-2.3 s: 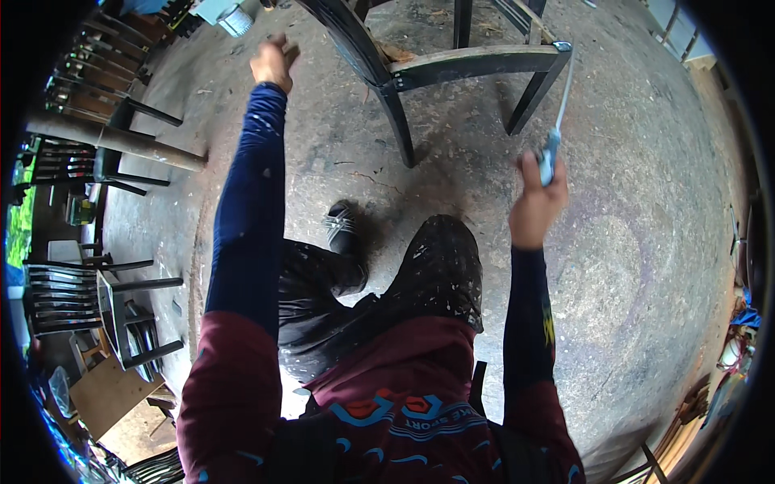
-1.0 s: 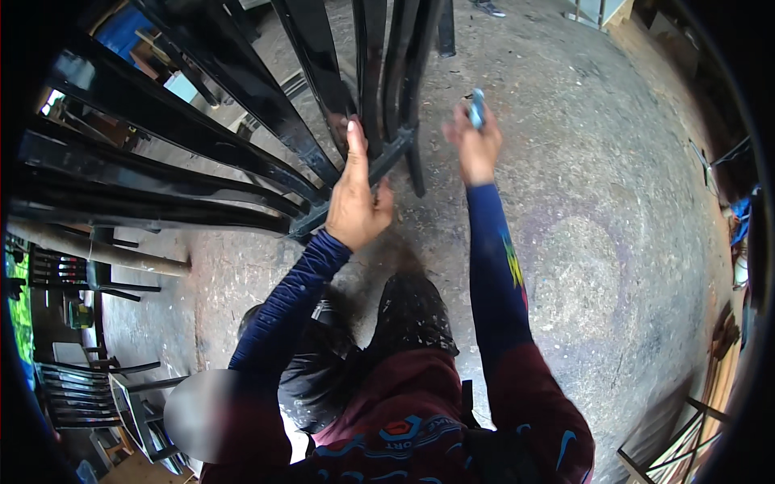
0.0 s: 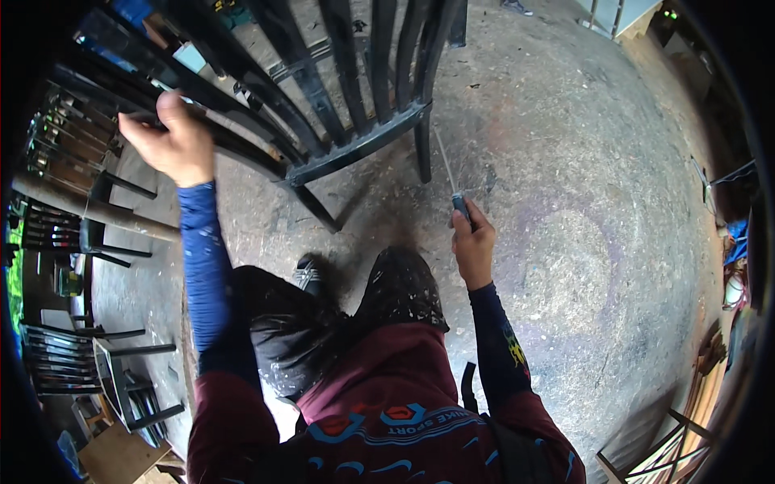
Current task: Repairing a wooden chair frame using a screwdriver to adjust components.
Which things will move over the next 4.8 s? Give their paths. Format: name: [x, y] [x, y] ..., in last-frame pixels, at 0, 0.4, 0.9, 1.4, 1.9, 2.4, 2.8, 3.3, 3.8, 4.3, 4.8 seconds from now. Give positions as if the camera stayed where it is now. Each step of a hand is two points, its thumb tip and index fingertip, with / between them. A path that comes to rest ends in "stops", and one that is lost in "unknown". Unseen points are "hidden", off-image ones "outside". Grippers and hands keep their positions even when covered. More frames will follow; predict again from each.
black slat-back wooden chair frame: [312, 97] [262, 93] [256, 89] [243, 49] stops
long screwdriver with blue-grey handle: [457, 194] [402, 203] [397, 198] [391, 197] [391, 199] [385, 208] [380, 203] [382, 197] [389, 192] stops
left hand: [174, 85]/[134, 98] [119, 122]/[116, 127] [121, 121]/[116, 126] [148, 133]/[126, 135] [368, 136]/[377, 140] [363, 137]/[374, 141] [361, 135]/[371, 137] [362, 135]/[368, 135] [379, 142]/[386, 139] [381, 143]/[382, 137] [380, 139]/[379, 130]
right hand: [457, 213]/[461, 202] [413, 225]/[413, 207] [405, 219]/[406, 202] [398, 218]/[398, 201] [399, 219]/[395, 203] [387, 228]/[386, 210] [382, 223]/[391, 201] [387, 218]/[384, 200] [390, 220]/[394, 194] [400, 218]/[401, 197] [395, 216]/[398, 196]

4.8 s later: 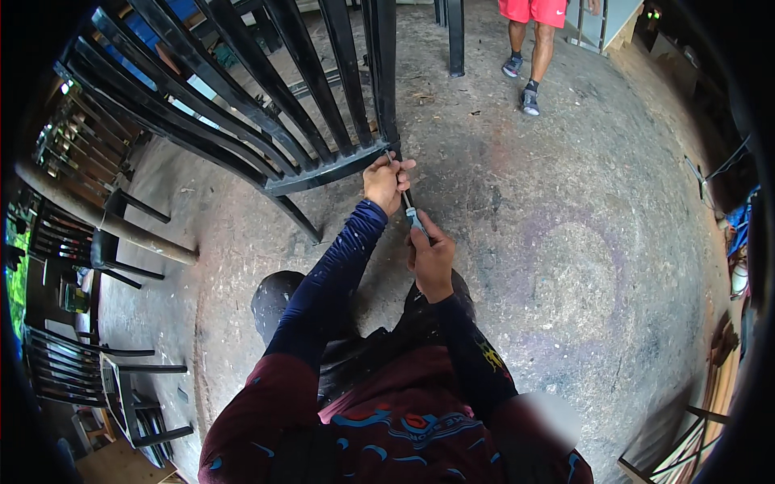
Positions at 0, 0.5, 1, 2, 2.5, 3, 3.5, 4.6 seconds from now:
black slat-back wooden chair frame: [285, 111] [285, 111] [282, 92] [283, 102] [284, 102] [273, 99] [262, 71] [328, 108]
long screwdriver with blue-grey handle: [409, 209] [409, 210] [416, 208] [413, 203] [421, 202] [416, 203] [417, 206] [427, 210]
left hand: [396, 162]/[395, 154] [395, 164]/[395, 155] [382, 132]/[347, 115] [358, 140]/[345, 108] [371, 143]/[345, 108] [373, 146]/[343, 113] [370, 150]/[340, 115] [266, 122]/[263, 117]
right hand: [415, 229]/[416, 212] [411, 233]/[415, 213] [436, 218]/[421, 212] [419, 223]/[422, 199] [442, 217]/[428, 210] [420, 221]/[421, 206] [413, 225]/[420, 207] [438, 212]/[428, 219]

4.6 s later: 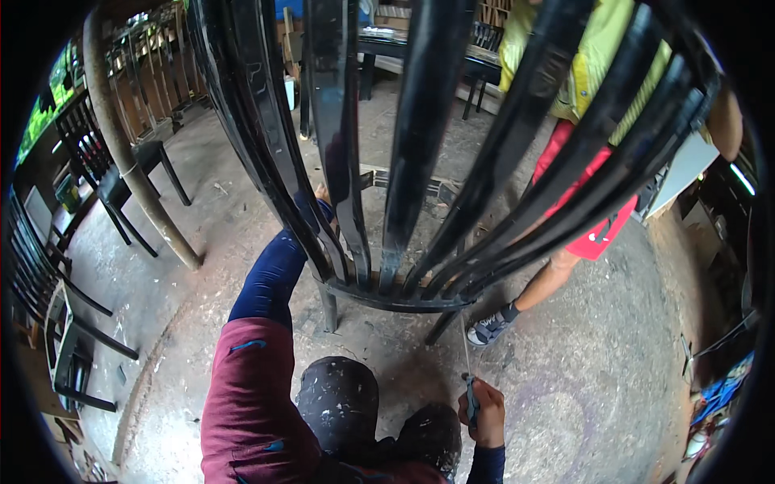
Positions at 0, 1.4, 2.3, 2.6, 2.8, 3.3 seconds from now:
black slat-back wooden chair frame: [402, 206] [406, 212] [417, 220] [422, 219] [424, 219] [403, 219]

